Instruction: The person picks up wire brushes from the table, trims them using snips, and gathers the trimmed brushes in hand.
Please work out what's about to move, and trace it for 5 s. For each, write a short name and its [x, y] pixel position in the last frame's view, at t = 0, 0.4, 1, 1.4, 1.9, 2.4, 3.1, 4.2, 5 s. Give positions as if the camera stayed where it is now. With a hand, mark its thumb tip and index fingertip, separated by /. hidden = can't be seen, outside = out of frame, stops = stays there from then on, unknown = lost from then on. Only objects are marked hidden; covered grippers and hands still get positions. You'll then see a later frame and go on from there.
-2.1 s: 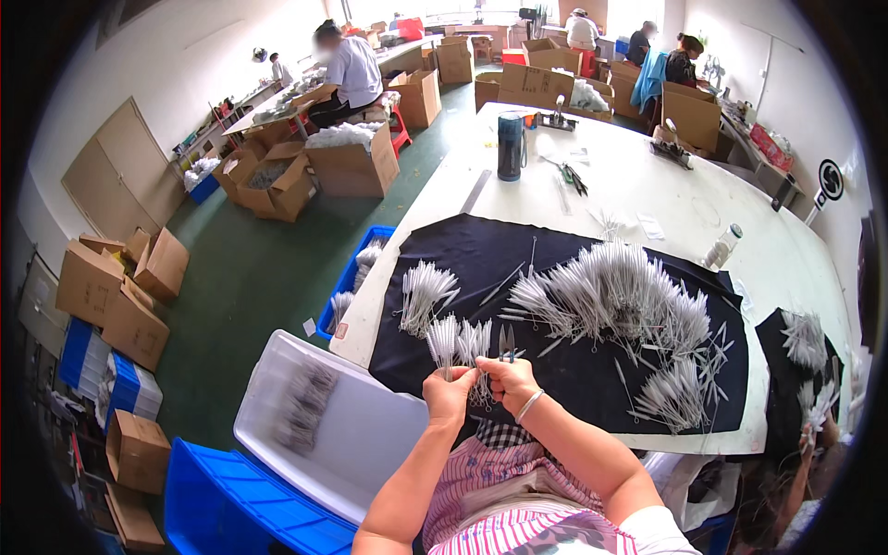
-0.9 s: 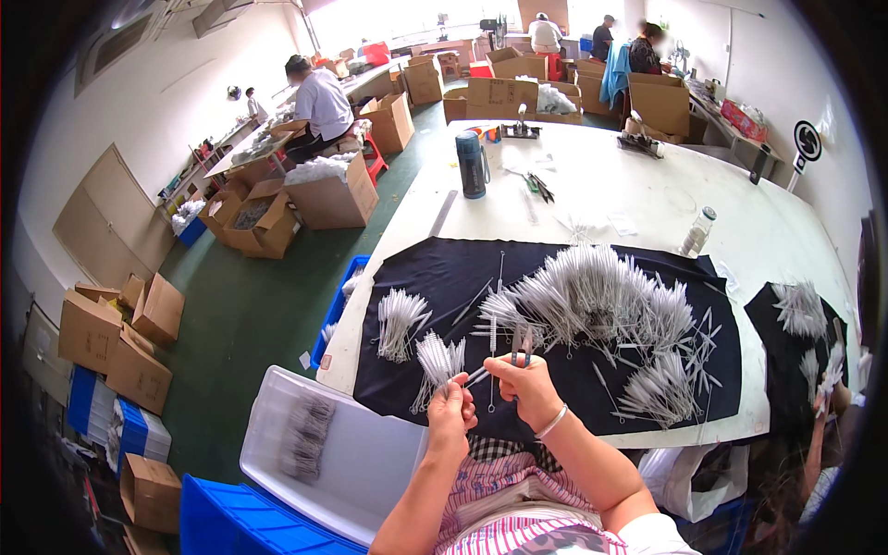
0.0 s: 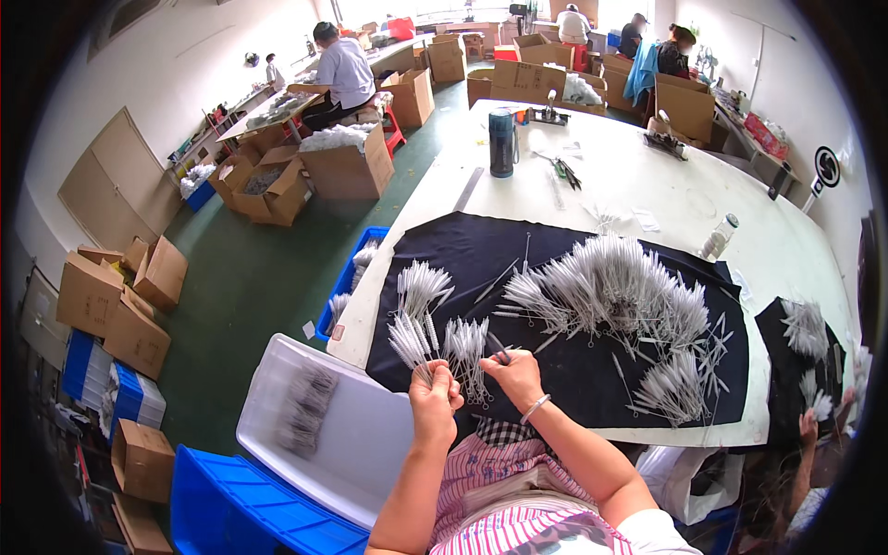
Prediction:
metal thread snips: [499, 351] [484, 349] [527, 329] [530, 346] [523, 346] [525, 345] [528, 349] [531, 326] [539, 323]
bunch of white wire brushes: [415, 347] [418, 353] [454, 350] [465, 351] [468, 360] [470, 360] [470, 358] [451, 363] [431, 365]
single white wire brush: hidden hidden [493, 344] [497, 350] [503, 355] [506, 360] [512, 360] [496, 362] hidden
left hand: [444, 365]/[444, 366] [444, 372]/[447, 373] [480, 364]/[487, 367] [490, 368]/[500, 370] [496, 379]/[502, 381] [497, 385]/[501, 386] [497, 388]/[505, 390] [477, 382]/[488, 382] [455, 381]/[461, 376]
right hand: [484, 360]/[492, 367] [479, 357]/[489, 356] [500, 343]/[504, 348] [536, 331]/[511, 348] [531, 353]/[543, 335] [534, 350]/[550, 340] [538, 356]/[554, 342] [529, 339]/[543, 336] [514, 329]/[519, 338]

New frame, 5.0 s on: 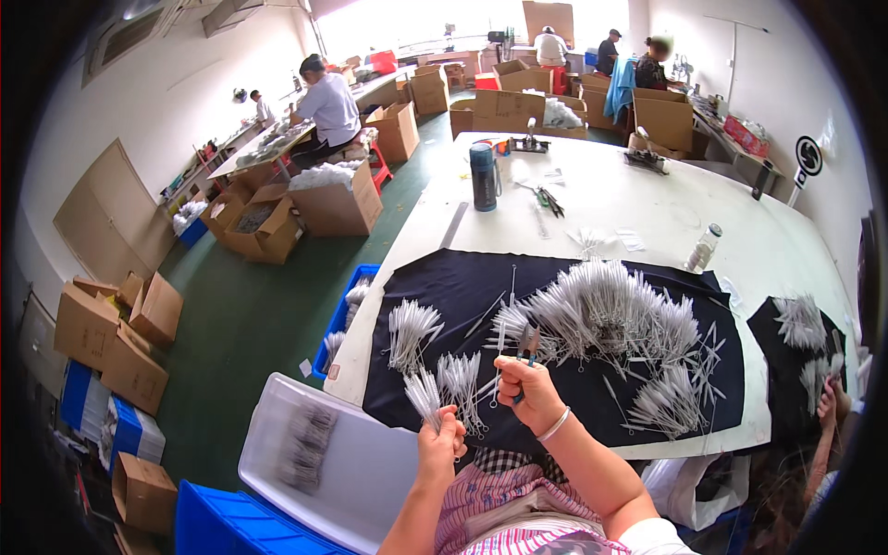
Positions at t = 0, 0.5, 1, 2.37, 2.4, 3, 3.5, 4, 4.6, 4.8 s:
metal thread snips: [527, 352] [490, 371] [531, 361] [503, 375] [503, 375] [492, 385] [489, 381] [494, 383] [493, 375] [482, 380]
bunch of white wire brushes: [425, 398] [420, 387] [415, 393] [447, 391] [448, 391] [459, 389] [461, 392] [461, 394] [447, 390] [444, 389]
single white wire brush: hidden hidden [501, 367] [479, 393] [480, 392] [487, 387] [488, 389] [489, 389] hidden hidden
left hand: [450, 413]/[455, 407] [450, 404]/[455, 401] [450, 401]/[455, 404] [462, 402]/[471, 410] [467, 401]/[476, 410] [484, 408]/[492, 409] [482, 410]/[494, 412] [481, 411]/[494, 412] [466, 404]/[472, 410] [454, 402]/[467, 410]
right hand: [503, 360]/[509, 368] [471, 383]/[472, 385] [504, 368]/[505, 372] [480, 384]/[496, 394] [480, 386]/[494, 398] [501, 389]/[488, 385] [494, 392]/[494, 380] [494, 390]/[491, 383] [478, 386]/[482, 397] [469, 389]/[469, 393]

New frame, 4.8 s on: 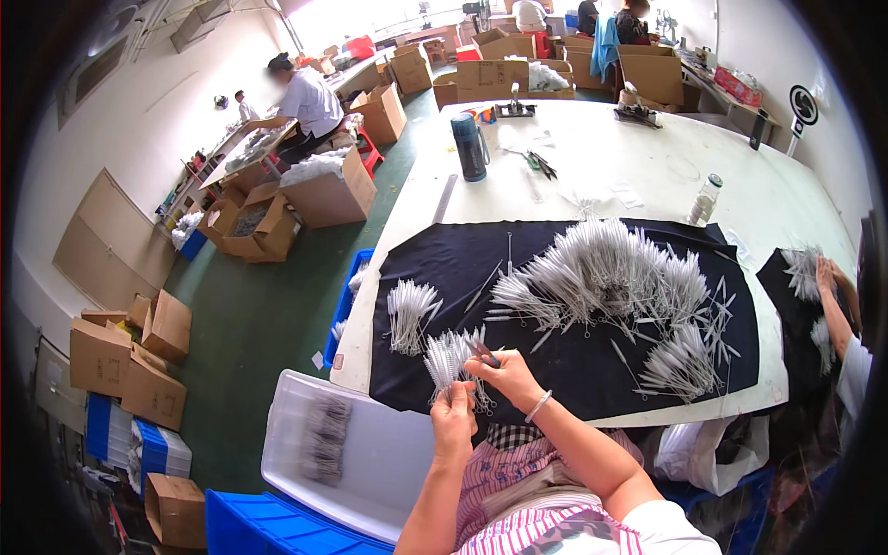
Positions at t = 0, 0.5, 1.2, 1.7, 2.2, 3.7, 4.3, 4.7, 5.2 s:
metal thread snips: [484, 355] [521, 340] [522, 359] [512, 353] [507, 359] [537, 337] [536, 353] [516, 356] [517, 358]
bunch of white wire brushes: [445, 369] [447, 369] [457, 375] [459, 376] [461, 372] [461, 362] [478, 367] stops
single white wire brush: hidden [494, 350] [488, 368] [491, 365] [501, 366] hidden hidden hidden hidden
left hand: [456, 381]/[471, 388] [465, 380]/[478, 385] [482, 384]/[493, 383] [491, 388]/[492, 390] [499, 390]/[499, 392] [480, 376]/[496, 378] [511, 376]/[518, 380] [508, 381]/[517, 383] [511, 383]/[519, 387]
right hand: [471, 366]/[472, 370] [497, 347]/[496, 354] [530, 342]/[504, 363] [517, 362]/[526, 344] [513, 365]/[533, 349] [509, 353]/[517, 363] [538, 346]/[517, 355] [520, 363]/[512, 353] [527, 359]/[513, 359]

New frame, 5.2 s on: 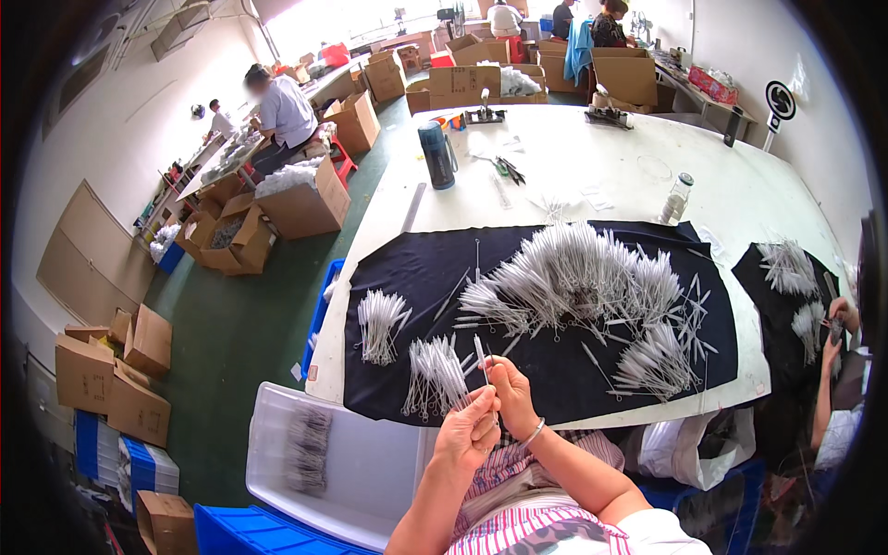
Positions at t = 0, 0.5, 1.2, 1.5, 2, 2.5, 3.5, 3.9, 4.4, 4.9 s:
left hand: [482, 389]/[489, 392] [483, 391]/[488, 397] [489, 392]/[493, 398] [490, 394]/[493, 401] [493, 395]/[494, 400] [493, 395]/[495, 403] [461, 407]/[470, 403] [523, 379]/[527, 367] [607, 365]/[611, 381] [566, 401]/[566, 404]
right hand: [497, 365]/[483, 365] [503, 374]/[495, 365] [492, 379]/[489, 365] [500, 373]/[498, 361] [499, 378]/[493, 367] [489, 379]/[486, 369] [457, 391]/[453, 395] [536, 361]/[532, 363] [603, 359]/[601, 356] [597, 367]/[595, 365]

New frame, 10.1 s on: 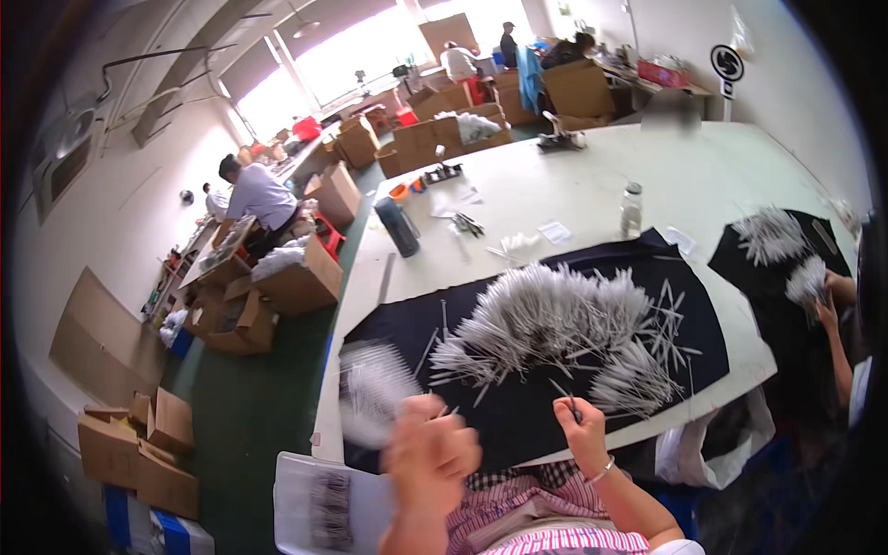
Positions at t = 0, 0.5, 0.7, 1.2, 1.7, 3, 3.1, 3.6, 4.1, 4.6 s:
metal thread snips: [570, 402] [539, 392] [534, 389] [508, 394] [490, 414] [465, 425] [466, 425] [466, 424] [475, 418] [492, 402]
bunch of white wire brushes: [377, 395] [475, 393] [472, 394] [441, 420] [424, 442] [420, 446] [421, 446] [392, 431] [434, 425] [415, 429]
single white wire brush: hidden [501, 383] [503, 384] [480, 407] [456, 422] [463, 429] [464, 429] hidden hidden hidden
left hand: [412, 408]/[433, 425] [507, 411]/[504, 421] [505, 413]/[506, 418] [475, 425]/[484, 428] [458, 443]/[463, 443] [463, 455]/[466, 455] [464, 455]/[466, 456] [417, 447]/[414, 446] [449, 443]/[465, 452] [446, 435]/[459, 435]
right hand: [556, 405]/[555, 405] [513, 402]/[507, 403] [509, 402]/[506, 403] [486, 413]/[490, 418] [473, 424]/[473, 437] [476, 428]/[481, 413] [476, 428]/[481, 413] [471, 431]/[478, 421] [456, 434]/[454, 436] [467, 418]/[471, 425]

